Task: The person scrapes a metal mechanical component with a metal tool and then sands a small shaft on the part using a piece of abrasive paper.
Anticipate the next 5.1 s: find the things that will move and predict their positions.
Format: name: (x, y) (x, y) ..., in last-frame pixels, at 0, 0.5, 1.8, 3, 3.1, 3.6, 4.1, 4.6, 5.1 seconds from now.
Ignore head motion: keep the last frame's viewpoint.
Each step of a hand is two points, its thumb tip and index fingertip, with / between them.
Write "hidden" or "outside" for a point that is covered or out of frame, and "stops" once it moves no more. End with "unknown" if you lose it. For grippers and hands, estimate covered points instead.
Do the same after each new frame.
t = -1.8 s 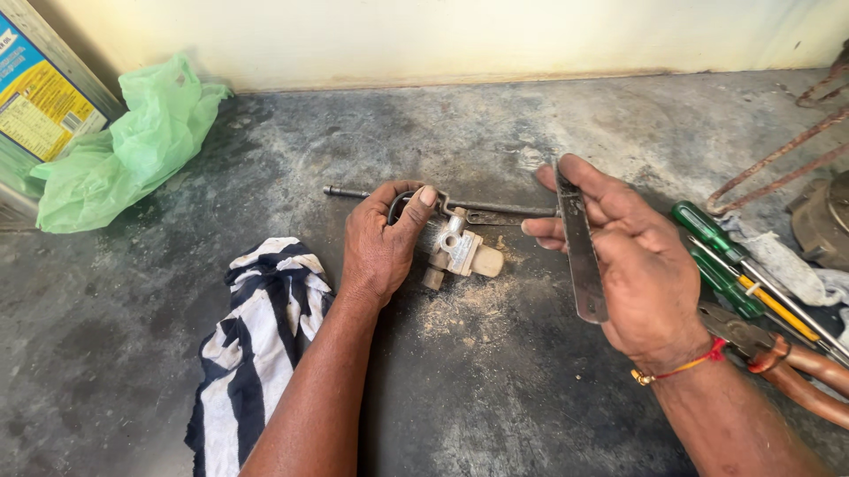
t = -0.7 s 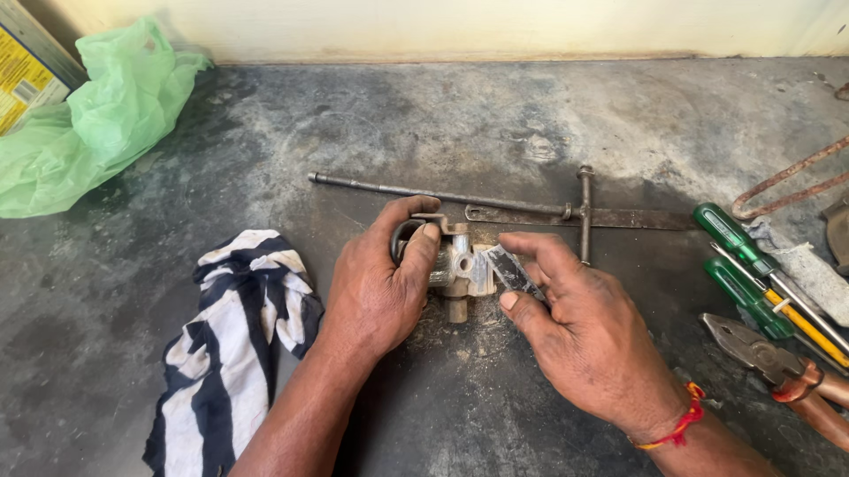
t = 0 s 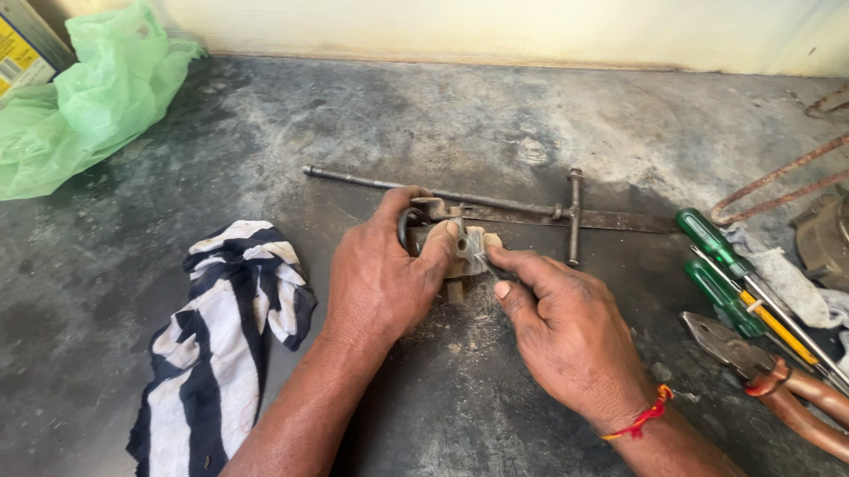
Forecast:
dusty metal mechanical component: (463, 249) (465, 246) (468, 241) (455, 234) (457, 241) (456, 233) stops
flat metal scraper blade: (499, 273) (493, 267) (498, 253) (468, 242) (469, 247) (464, 236) (464, 243) (466, 239) (469, 236)
left hand: (452, 228)/(418, 197) (449, 223)/(420, 195) (447, 221)/(414, 191) (440, 212)/(412, 190) stops
right hand: (498, 286)/(499, 253) (494, 274)/(492, 240) (498, 268)/(496, 237) (482, 269)/(478, 233) (485, 269)/(484, 233) (476, 260)/(474, 223) (470, 254)/(466, 217) stops

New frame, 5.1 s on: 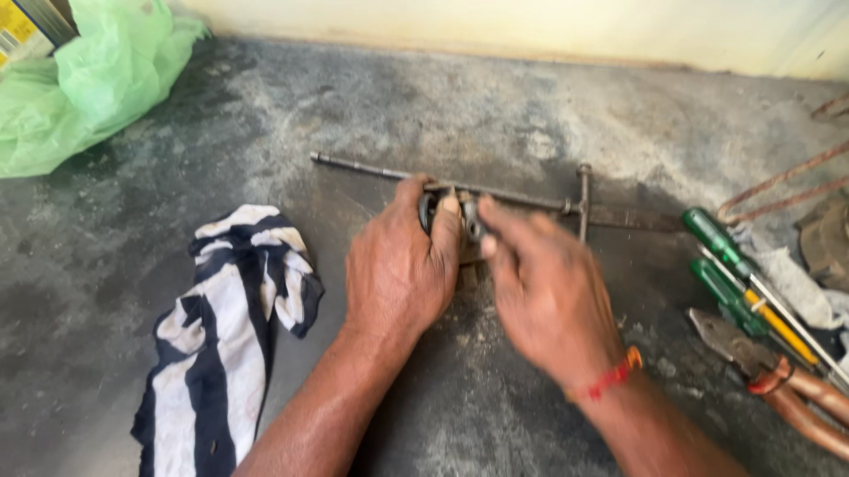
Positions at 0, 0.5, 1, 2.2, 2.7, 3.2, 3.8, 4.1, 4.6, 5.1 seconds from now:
flat metal scraper blade: (480, 229) (480, 236) (478, 223) (485, 227) (484, 240) (482, 247) (485, 244) (491, 248) (564, 238) (532, 252)
left hand: (449, 201)/(422, 180) (457, 196)/(425, 174) (455, 204)/(427, 184) (457, 205)/(433, 184) (455, 205)/(432, 185) (444, 199)/(424, 177) (443, 202)/(430, 189) (438, 202)/(428, 188) (471, 230)/(477, 169) (454, 268)/(448, 198)
right hand: (483, 249)/(484, 208) (496, 251)/(492, 211) (496, 248)/(496, 210) (502, 255)/(499, 218) (492, 251)/(486, 204) (494, 262)/(488, 215) (497, 264)/(495, 222) (501, 268)/(498, 227) (560, 261)/(564, 213) (526, 273)/(529, 225)

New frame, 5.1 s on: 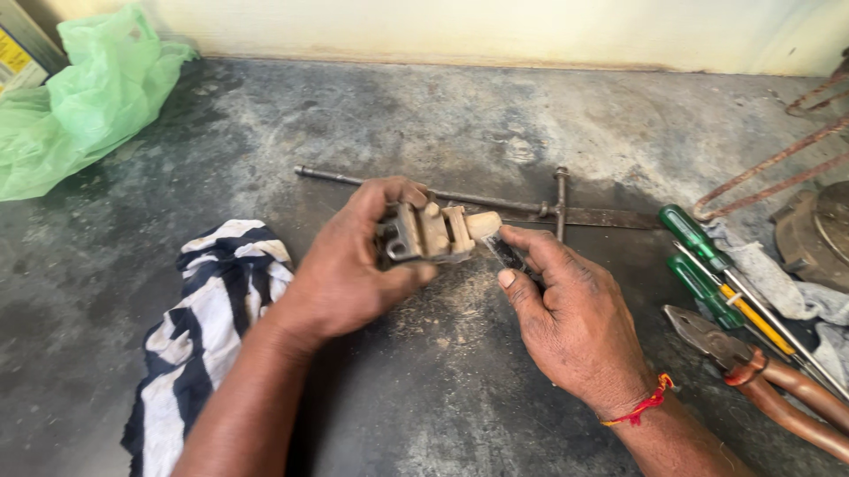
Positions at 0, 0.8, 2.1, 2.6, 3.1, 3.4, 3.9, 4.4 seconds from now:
dusty metal mechanical component: (436, 232) (435, 230) (437, 242) (447, 244) stops
flat metal scraper blade: (507, 254) (504, 255) (502, 258) (495, 261) (487, 252) (492, 259) (488, 245) (483, 254)
left hand: (432, 273)/(423, 205) (448, 270)/(423, 197) (448, 278)/(437, 215) (467, 290)/(450, 212) (470, 288)/(455, 211) stops
right hand: (501, 275)/(504, 228) (497, 280)/(507, 230) (504, 285)/(505, 235) (502, 286)/(506, 243) (499, 275)/(502, 241) (504, 282)/(506, 249) (498, 266)/(500, 237) (499, 281)/(501, 249)

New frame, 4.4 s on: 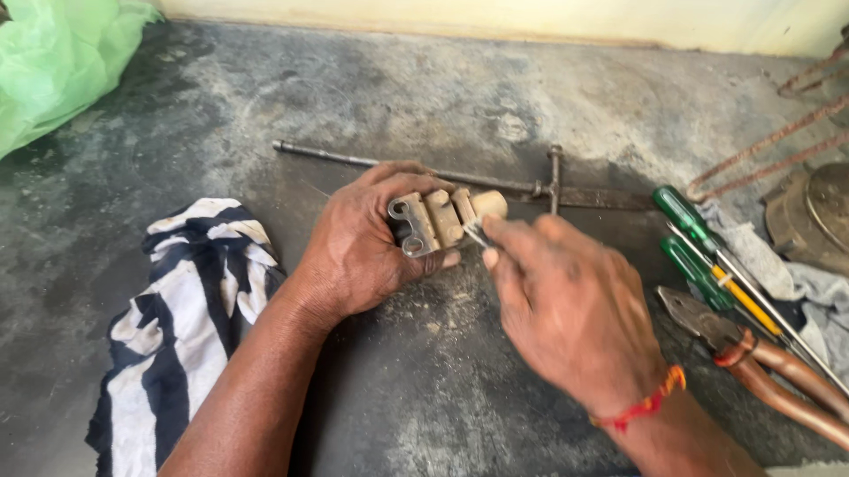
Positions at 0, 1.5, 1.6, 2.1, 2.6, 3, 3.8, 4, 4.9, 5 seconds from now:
dusty metal mechanical component: (442, 220) (443, 220) (445, 224) (441, 217) (446, 211) (444, 207) (450, 197) stops
flat metal scraper blade: (478, 236) (480, 214) (479, 231) (482, 246) (502, 199) (482, 188) (485, 194) (486, 188) (492, 183) (490, 182)
left hand: (464, 266)/(450, 192) (465, 266)/(444, 199) (465, 266)/(442, 197) (453, 260)/(443, 186) (458, 258)/(451, 186) (456, 254)/(452, 192) (478, 248)/(441, 158) (471, 249)/(440, 165) (473, 248)/(444, 171) (474, 248)/(446, 170)
right hand: (494, 263)/(496, 230) (499, 240)/(500, 207) (497, 250)/(496, 214) (496, 261)/(496, 229) (518, 204)/(515, 186) (491, 195)/(497, 173) (494, 206)/(502, 184) (496, 195)/(504, 178) (504, 189)/(511, 170) (501, 190)/(508, 170)

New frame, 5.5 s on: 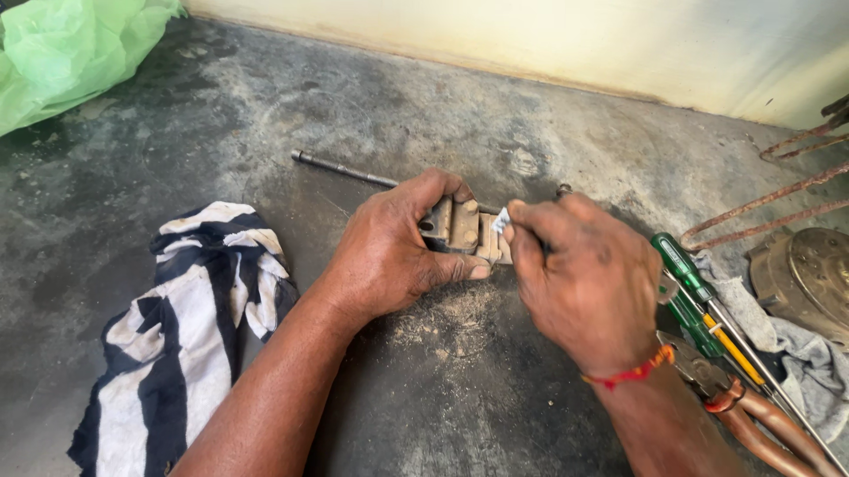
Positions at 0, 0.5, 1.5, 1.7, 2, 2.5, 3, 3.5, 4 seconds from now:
right hand: (511, 222)/(515, 209) (513, 228)/(518, 214) (509, 223)/(515, 209) (513, 227)/(518, 213) (519, 236)/(525, 227) (504, 227)/(513, 213) (519, 248)/(523, 231) (524, 244)/(528, 228) (517, 229)/(524, 219)

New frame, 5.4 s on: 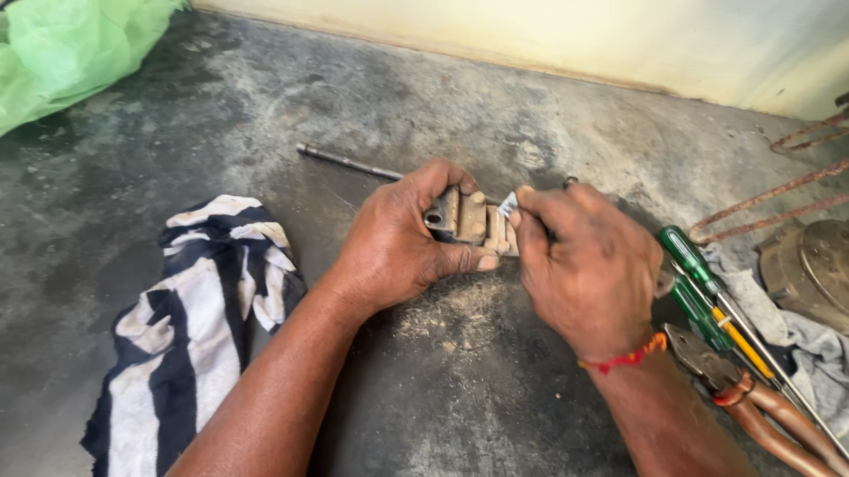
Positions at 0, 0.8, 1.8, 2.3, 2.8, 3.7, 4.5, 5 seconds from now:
flat metal scraper blade: (508, 207) (510, 206) (510, 201) (513, 211) (512, 209) (512, 205) (512, 227) (510, 216)

